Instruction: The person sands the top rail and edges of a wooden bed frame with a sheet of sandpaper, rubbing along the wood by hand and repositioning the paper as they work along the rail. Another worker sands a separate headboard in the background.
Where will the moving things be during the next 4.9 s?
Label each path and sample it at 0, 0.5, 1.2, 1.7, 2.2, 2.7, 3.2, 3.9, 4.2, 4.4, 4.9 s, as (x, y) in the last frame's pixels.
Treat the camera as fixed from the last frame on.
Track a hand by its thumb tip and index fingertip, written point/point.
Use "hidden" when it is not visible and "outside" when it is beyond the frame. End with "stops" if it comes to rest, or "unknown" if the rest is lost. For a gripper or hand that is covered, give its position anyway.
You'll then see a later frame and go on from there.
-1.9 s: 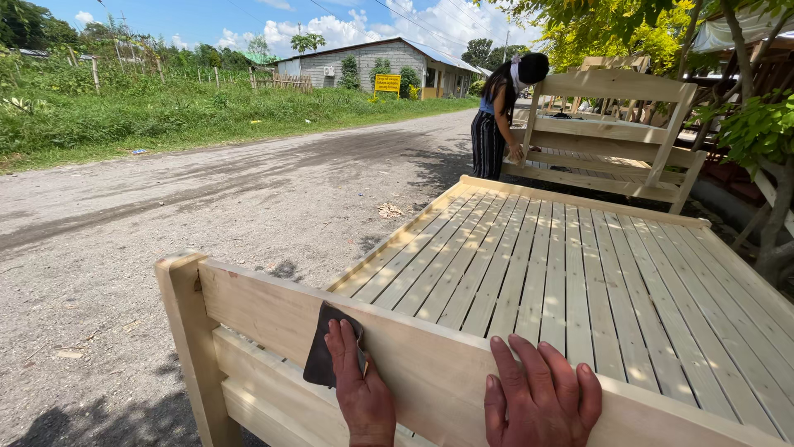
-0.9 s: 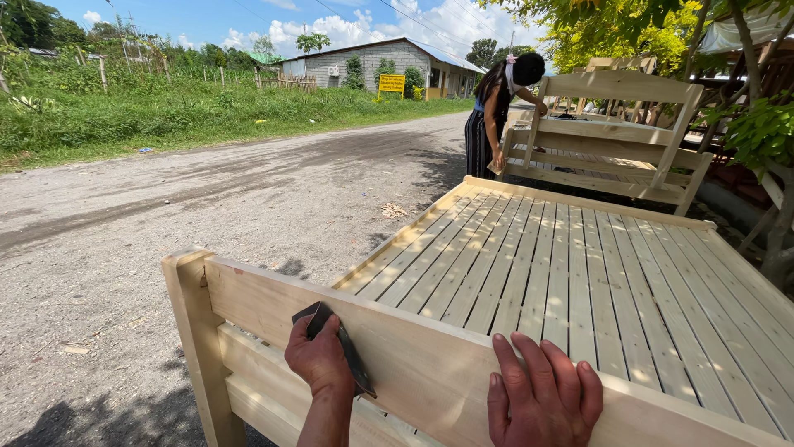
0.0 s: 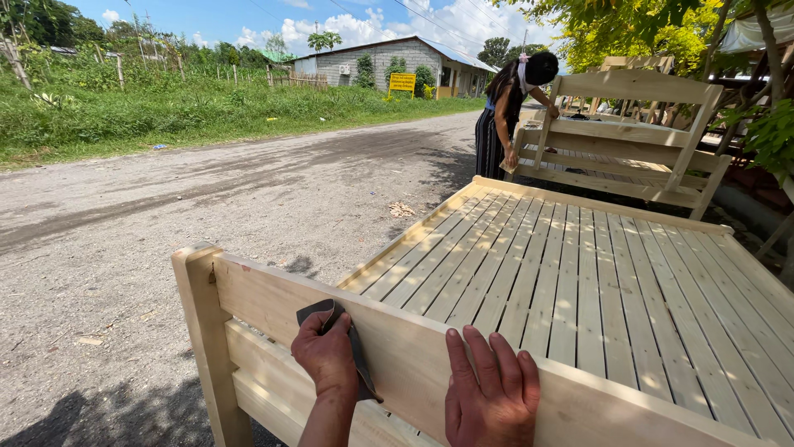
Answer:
dark gray sandpaper sheet: (335, 345) (363, 366) (367, 369) (363, 368) (373, 375) (368, 372) (336, 353) (363, 342) (356, 341) (347, 338) (332, 352)
left hand: (343, 314)/(336, 313) (371, 324)/(363, 324) (379, 331)/(373, 331) (384, 338)/(378, 336) (389, 341)/(383, 340) (378, 332)/(371, 332) (365, 329)/(358, 325) (380, 319)/(375, 316) (377, 312)/(371, 309) (369, 311)/(362, 308) (352, 324)/(345, 323)

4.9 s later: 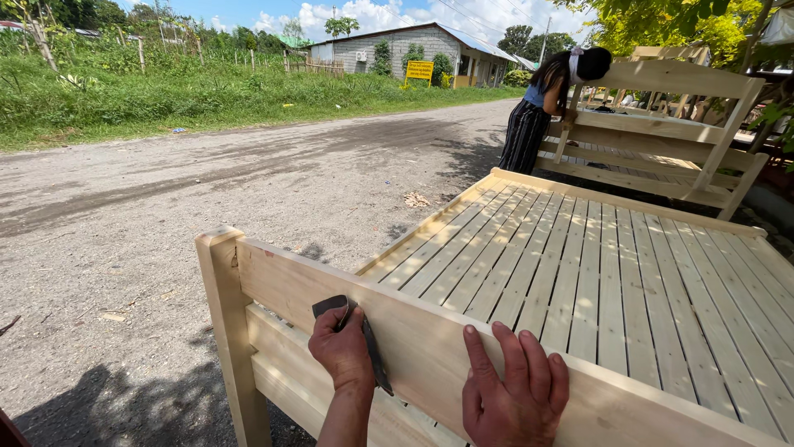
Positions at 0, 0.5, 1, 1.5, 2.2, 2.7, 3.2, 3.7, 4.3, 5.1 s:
dark gray sandpaper sheet: (349, 340) (360, 361) (361, 370) (352, 365) (357, 370) (355, 366) (335, 340) (320, 332) (336, 349) (332, 327)
left hand: (369, 313)/(362, 312) (375, 328)/(369, 326) (383, 337)/(378, 335) (379, 341)/(376, 338) (379, 340)/(376, 337) (379, 341)/(374, 336) (362, 319)/(359, 313) (348, 311)/(342, 307) (365, 326)/(360, 322) (361, 308)/(357, 303)

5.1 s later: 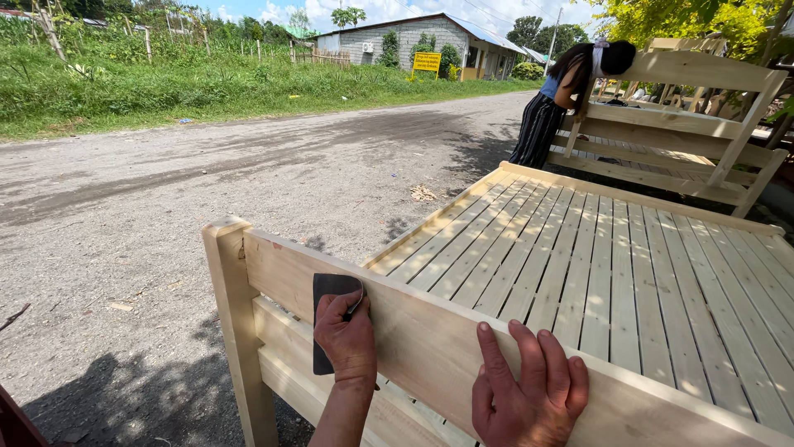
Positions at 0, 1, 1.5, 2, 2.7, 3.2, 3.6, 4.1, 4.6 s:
dark gray sandpaper sheet: (337, 320) (350, 346) (352, 344) (325, 324) (338, 355) (341, 358) (345, 354) (350, 358) (356, 362)
left hand: (367, 302)/(363, 296) (379, 330)/(378, 323) (379, 320)/(373, 313) (355, 305)/(349, 299) (366, 331)/(362, 325) (370, 339)/(367, 333) (371, 332)/(367, 327) (377, 337)/(371, 329) (387, 339)/(382, 332)

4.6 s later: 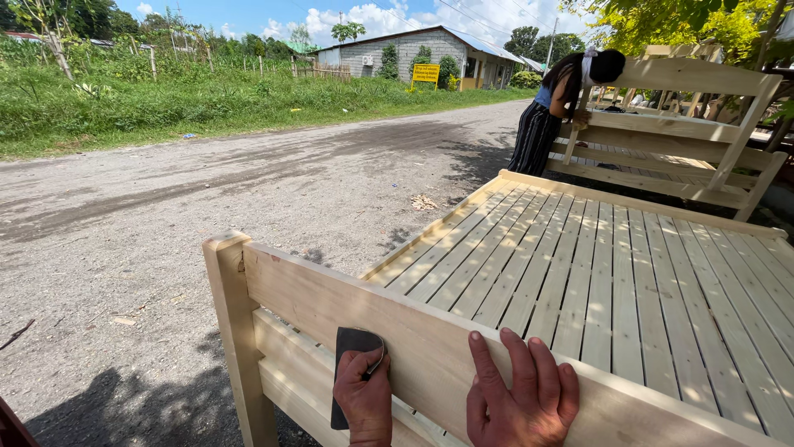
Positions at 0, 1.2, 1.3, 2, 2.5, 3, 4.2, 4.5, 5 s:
dark gray sandpaper sheet: (357, 374) (320, 328) (330, 342) (316, 334) (338, 360) (342, 338) (350, 364) (358, 328) (386, 341)
left hand: (388, 350)/(383, 343) (348, 307)/(341, 301) (359, 321)/(353, 314) (341, 311)/(335, 304) (343, 328)/(336, 324) (336, 303)/(325, 298) (335, 326)/(327, 323) (345, 299)/(337, 297) (370, 312)/(361, 310)

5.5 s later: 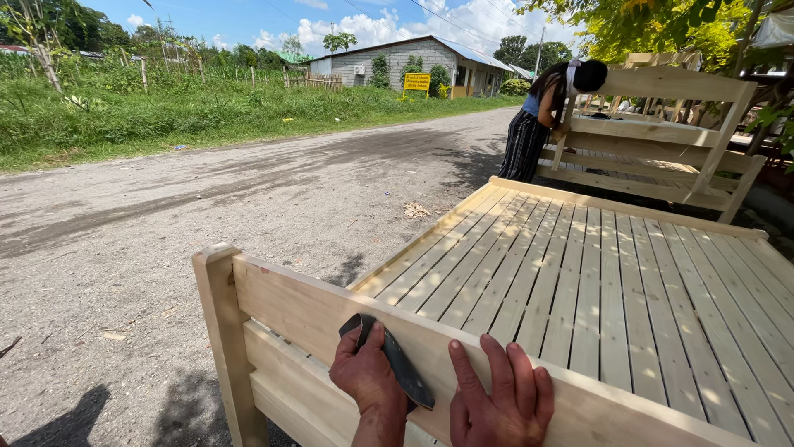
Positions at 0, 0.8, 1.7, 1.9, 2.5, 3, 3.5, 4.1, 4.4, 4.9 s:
dark gray sandpaper sheet: (388, 358) (396, 360) (399, 363) (409, 384) (371, 359) (380, 369) (370, 365) (361, 361) (376, 375) (366, 368)
left hand: (378, 331)/(373, 331) (391, 338)/(386, 336) (396, 342)/(389, 341) (408, 343)/(401, 341) (386, 334)/(382, 333) (388, 334)/(384, 333) (381, 328)/(374, 326) (384, 338)/(376, 334) (402, 349)/(397, 347) (398, 347)/(392, 342)

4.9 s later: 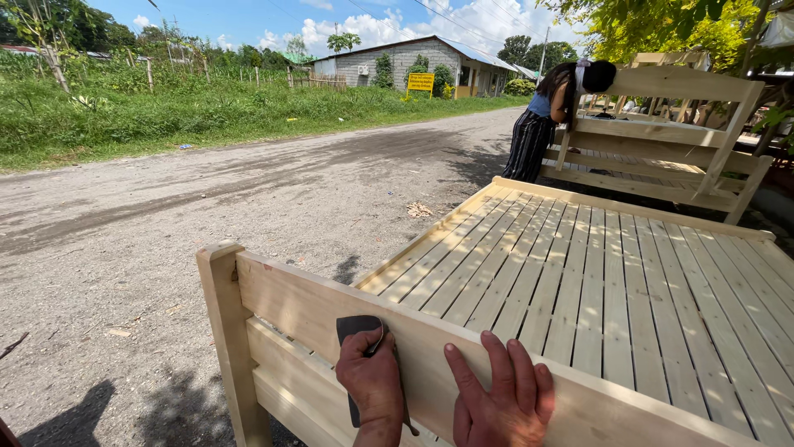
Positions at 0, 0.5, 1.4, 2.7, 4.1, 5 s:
dark gray sandpaper sheet: (368, 366) (384, 370) (358, 353) (364, 335) (370, 361) (419, 391)
left hand: (400, 345)/(394, 340) (407, 343)/(402, 339) (368, 318)/(361, 315) (389, 315)/(384, 312) (393, 339)/(388, 339) (451, 379)/(445, 380)
right hand: (475, 390)/(455, 348) (471, 389)/(454, 349) (473, 390)/(456, 352) (470, 392)/(452, 353) (483, 404)/(457, 371) outside/(728, 426)

